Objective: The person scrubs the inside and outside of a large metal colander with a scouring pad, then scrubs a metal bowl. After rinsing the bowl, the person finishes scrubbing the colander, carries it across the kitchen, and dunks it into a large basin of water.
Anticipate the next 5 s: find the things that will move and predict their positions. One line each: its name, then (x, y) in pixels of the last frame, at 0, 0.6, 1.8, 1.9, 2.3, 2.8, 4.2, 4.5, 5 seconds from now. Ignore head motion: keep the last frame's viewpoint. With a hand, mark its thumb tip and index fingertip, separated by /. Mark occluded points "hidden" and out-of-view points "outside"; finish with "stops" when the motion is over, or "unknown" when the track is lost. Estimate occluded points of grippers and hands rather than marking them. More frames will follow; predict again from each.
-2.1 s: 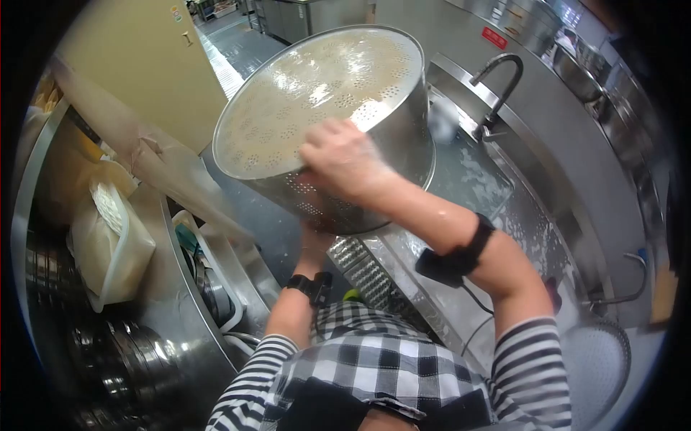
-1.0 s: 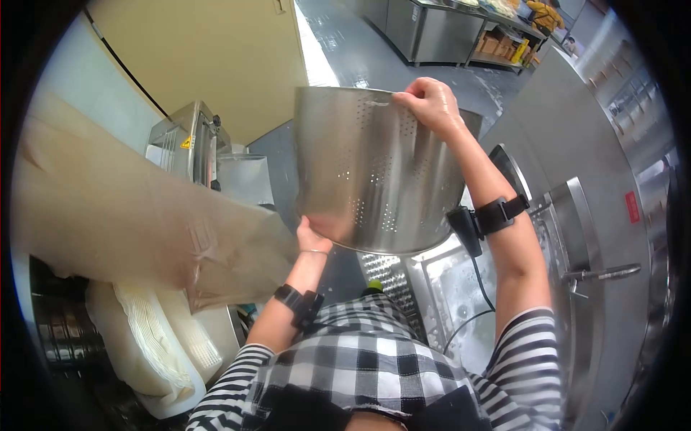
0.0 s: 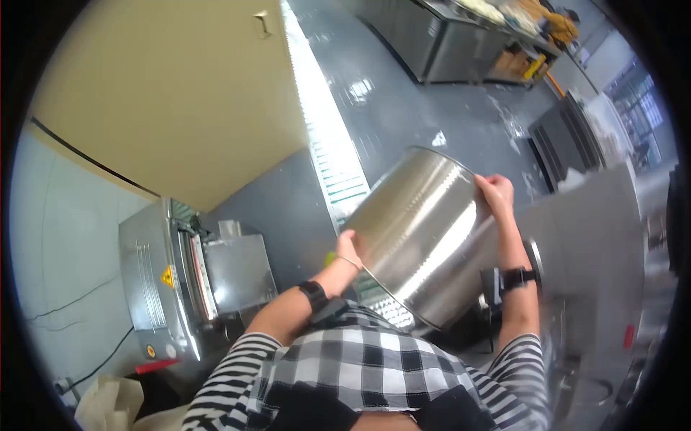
large cylindrical metal colander: (425, 237) (466, 108) (377, 0) outside outside outside outside outside outside
left hand: (354, 229)/(363, 229) (407, 113)/(413, 118) (347, 12)/(351, 14) (342, 10)/(345, 11) outside outside outside outside outside
right hand: (476, 177)/(484, 186) (500, 79)/(504, 87) outside outside outside outside outside outside outside

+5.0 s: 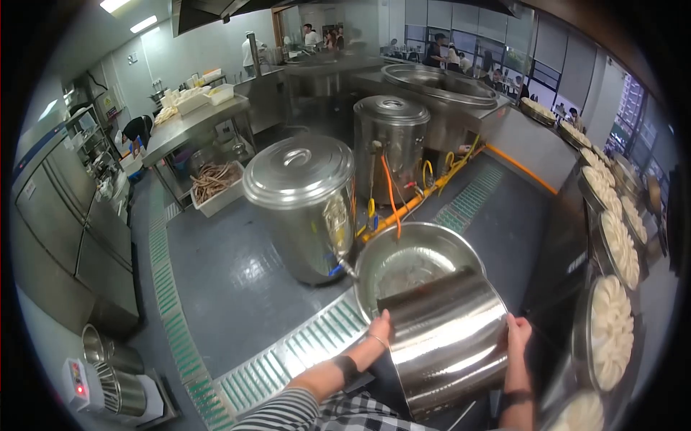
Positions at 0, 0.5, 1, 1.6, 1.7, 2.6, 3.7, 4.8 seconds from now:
large cylindrical metal colander: (447, 340) (444, 280) (434, 275) (436, 276) (436, 274) (441, 280) (453, 267) (437, 282)
left hand: (382, 310)/(388, 317) (405, 262)/(405, 271) (409, 257)/(406, 264) (392, 296)/(388, 303) (410, 257)/(404, 266) (423, 276)/(417, 274) (441, 277)/(438, 274) (397, 300)/(399, 296)
right hand: (509, 316)/(510, 324) (488, 283)/(487, 290) (468, 298)/(468, 301) (466, 277)/(479, 271) (462, 278)/(478, 271) (462, 294)/(477, 288) (453, 314)/(464, 323) (438, 331)/(440, 330)

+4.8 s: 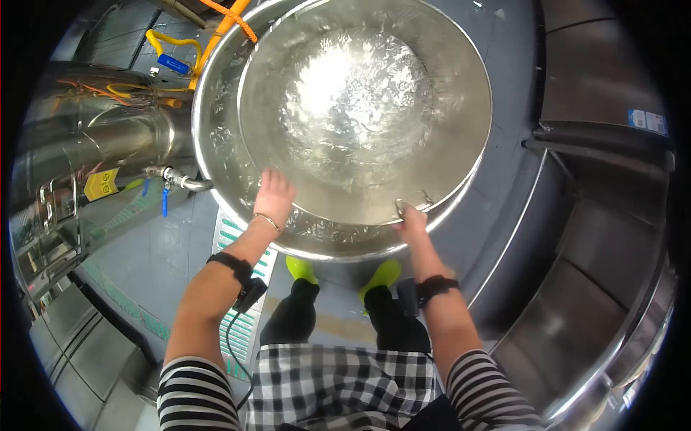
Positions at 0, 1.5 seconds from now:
large cylindrical metal colander: (363, 108) (285, 101)
left hand: (283, 200)/(285, 184) (188, 140)/(197, 149)
right hand: (398, 208)/(402, 201) (383, 171)/(383, 179)

